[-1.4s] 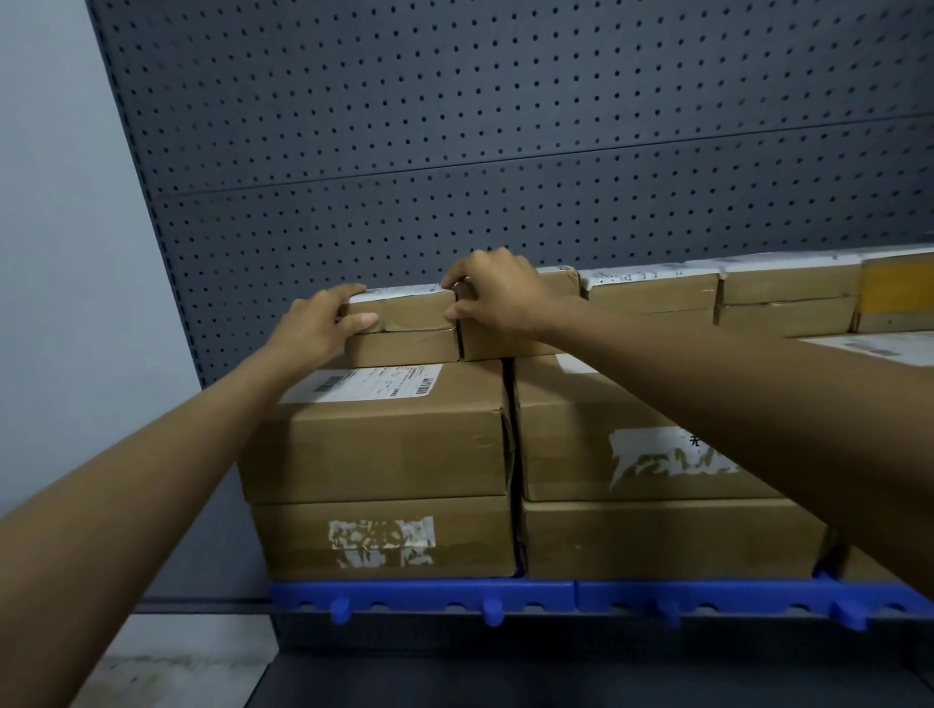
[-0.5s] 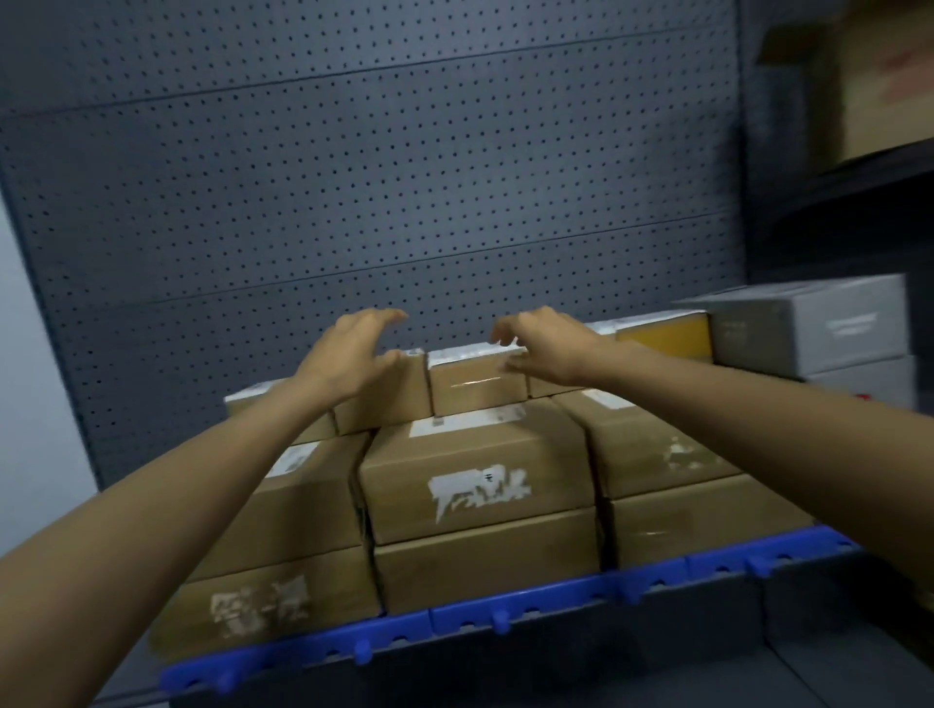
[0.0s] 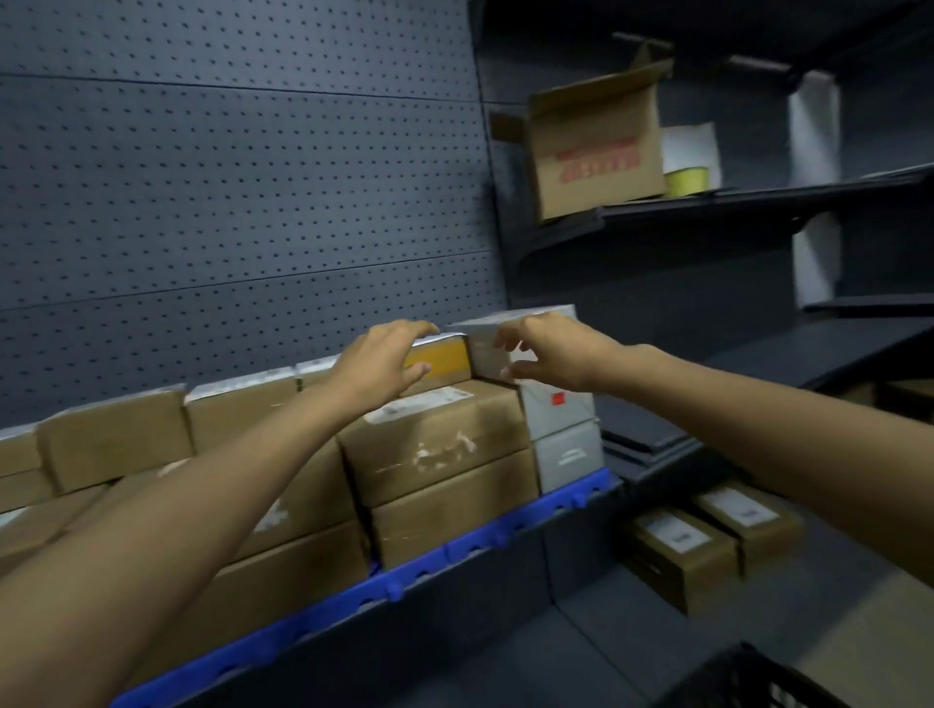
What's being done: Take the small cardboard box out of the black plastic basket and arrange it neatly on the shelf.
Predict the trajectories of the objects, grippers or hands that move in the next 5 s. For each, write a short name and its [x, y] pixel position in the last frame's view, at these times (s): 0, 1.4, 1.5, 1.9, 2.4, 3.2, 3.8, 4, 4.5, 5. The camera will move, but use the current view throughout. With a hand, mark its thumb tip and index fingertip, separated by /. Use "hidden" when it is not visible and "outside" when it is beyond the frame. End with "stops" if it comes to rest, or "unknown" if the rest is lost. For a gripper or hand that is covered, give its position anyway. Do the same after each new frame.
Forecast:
small taped cardboard box with white label: hidden outside outside outside outside outside [805, 651] [778, 571] [661, 367] [471, 285]
left hand: [429, 363]/[435, 327] outside outside outside outside outside [750, 685]/[761, 620] [715, 603]/[729, 539] [595, 420]/[615, 348] [447, 330]/[447, 266]
right hand: [503, 372]/[497, 347] outside outside outside outside outside outside/[847, 629] [752, 626]/[817, 541] [653, 422]/[695, 320] [496, 326]/[509, 239]

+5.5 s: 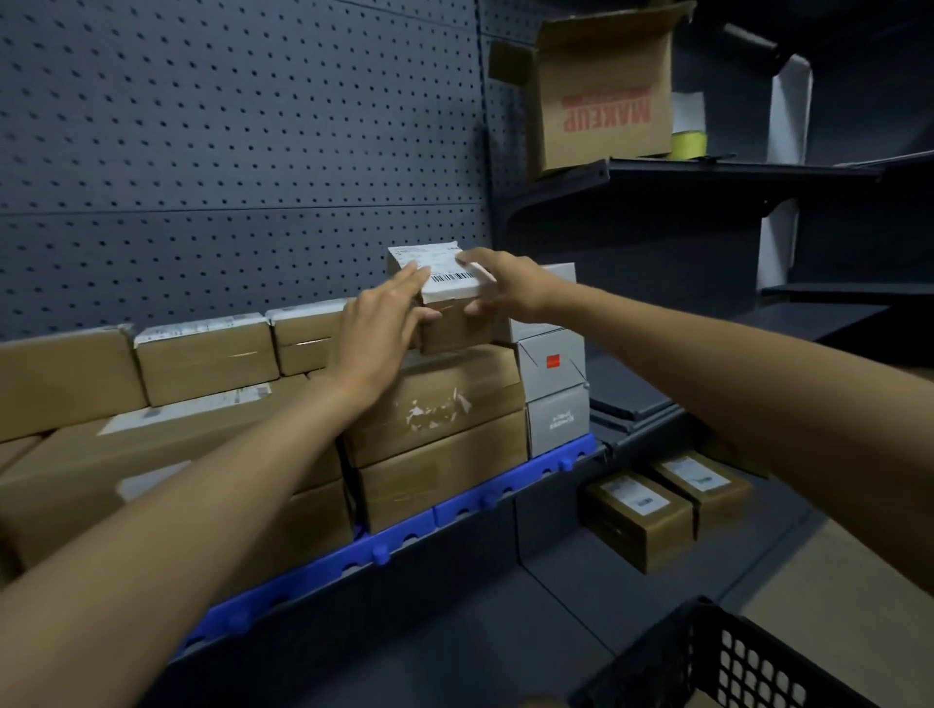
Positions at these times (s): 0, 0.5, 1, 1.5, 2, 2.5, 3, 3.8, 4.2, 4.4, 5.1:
small taped cardboard box with white label: [445, 296] [464, 324] [472, 324] stops
small brown box with shipping label: outside outside outside outside outside outside outside outside outside outside [743, 645]
left hand: [429, 307]/[428, 266] [441, 313]/[435, 285] [457, 313]/[442, 283] [483, 324]/[487, 279] [635, 425]/[643, 387] [700, 614]/[703, 579] outside/[694, 707] outside outside outside [702, 681]/[709, 598]
right hand: [467, 308]/[461, 256] [475, 312]/[465, 285] [493, 314]/[475, 279] [548, 336]/[537, 300] [690, 437]/[682, 411] [746, 637]/[742, 620] outside outside outside outside outside/[799, 653]

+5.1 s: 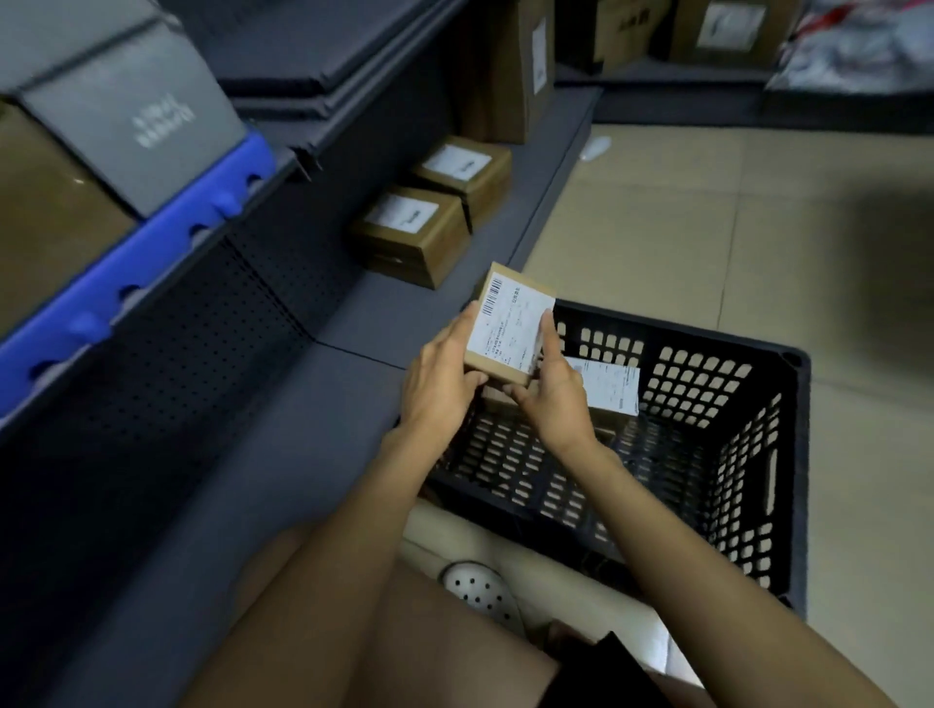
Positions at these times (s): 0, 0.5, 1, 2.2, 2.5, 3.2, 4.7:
small brown box with shipping label: [511, 324] [439, 123] hidden hidden hidden hidden hidden
left hand: [480, 378]/[470, 297] [402, 236]/[357, 65] unknown
right hand: [511, 388]/[556, 307] [453, 257]/[524, 84] unknown

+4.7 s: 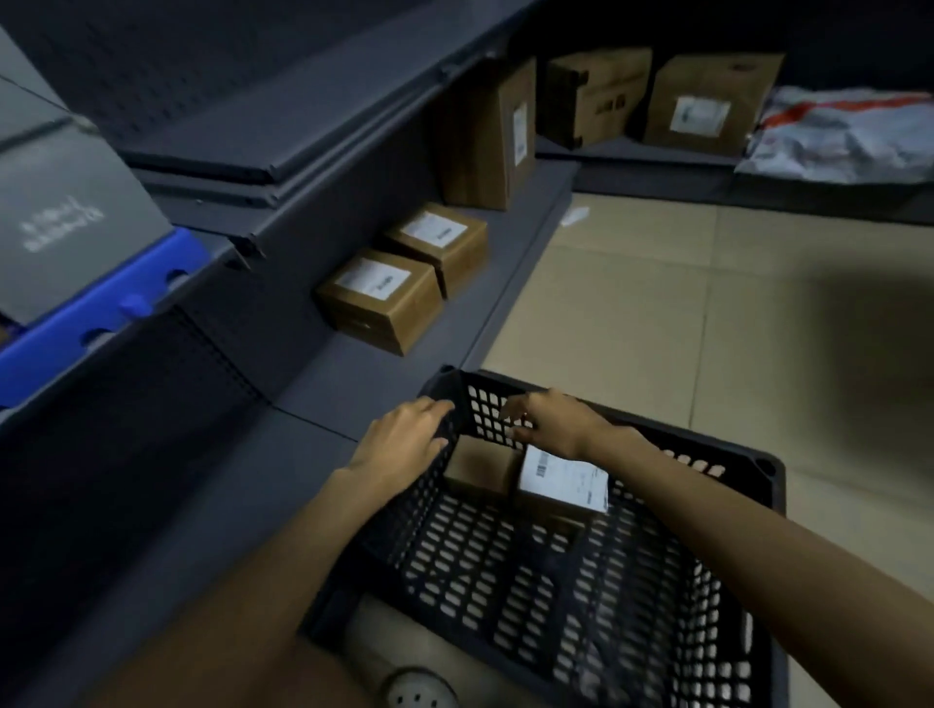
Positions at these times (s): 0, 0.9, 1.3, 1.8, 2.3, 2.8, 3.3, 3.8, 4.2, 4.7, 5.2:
small cardboard box with large white barcode label: [563, 483] [551, 473] [527, 488] [497, 469] [453, 375] outside hidden hidden hidden hidden hidden
left hand: [446, 430]/[451, 391] [542, 530]/[538, 467] [522, 538]/[509, 464] [485, 518]/[469, 444] [438, 439]/[408, 340] [84, 251]/outside unknown
right hand: [508, 428]/[504, 417] [579, 507]/[568, 450] [549, 531]/[555, 468] [525, 516]/[525, 448] [486, 429]/[495, 341] [294, 223]/outside unknown

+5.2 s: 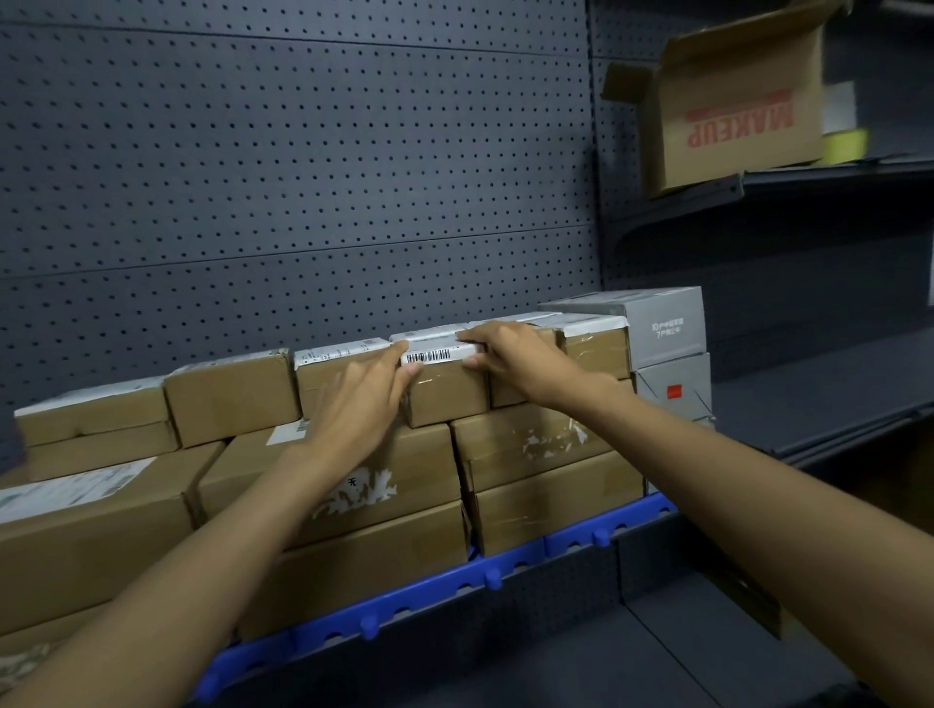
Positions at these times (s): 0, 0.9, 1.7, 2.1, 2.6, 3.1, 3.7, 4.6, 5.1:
small brown box with shipping label: outside outside outside outside outside outside outside outside [895, 608]
left hand: [419, 360]/[408, 337] [633, 376]/[641, 328] [921, 678]/[932, 636] outside outside outside outside outside [877, 678]/[831, 560]
right hand: [465, 360]/[470, 348] [723, 402]/[710, 364] outside outside outside outside outside outside outside

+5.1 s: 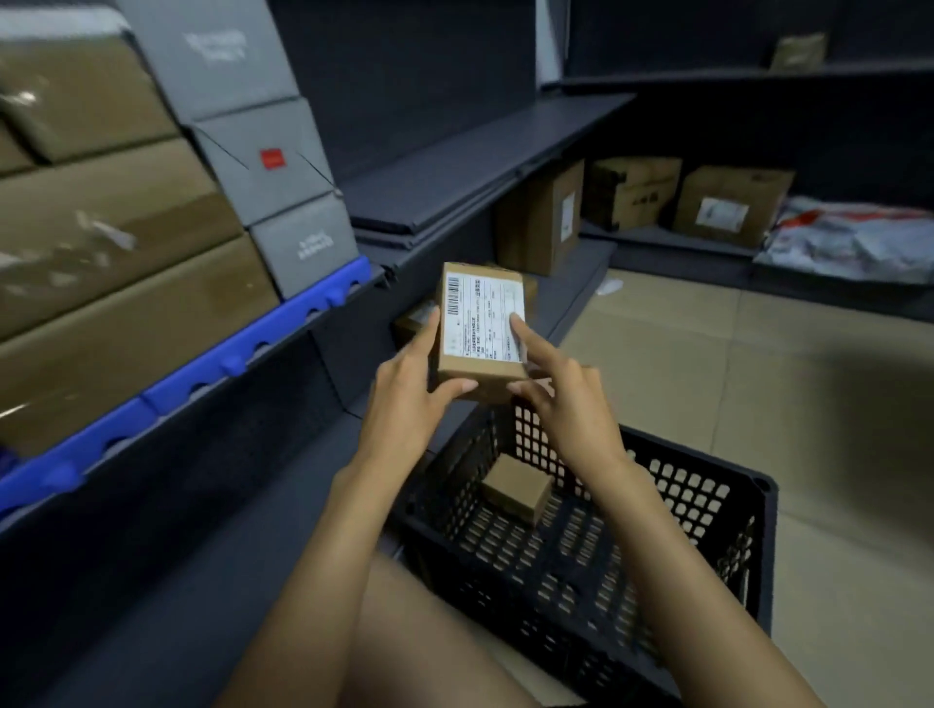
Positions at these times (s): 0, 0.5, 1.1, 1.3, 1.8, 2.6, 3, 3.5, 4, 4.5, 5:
small brown box with shipping label: [483, 326] [291, 151] outside hidden hidden outside outside outside outside outside hidden
left hand: [468, 385]/[434, 303] [272, 267]/[138, 93] unknown
right hand: [516, 387]/[519, 313] [370, 251]/[336, 94] unknown

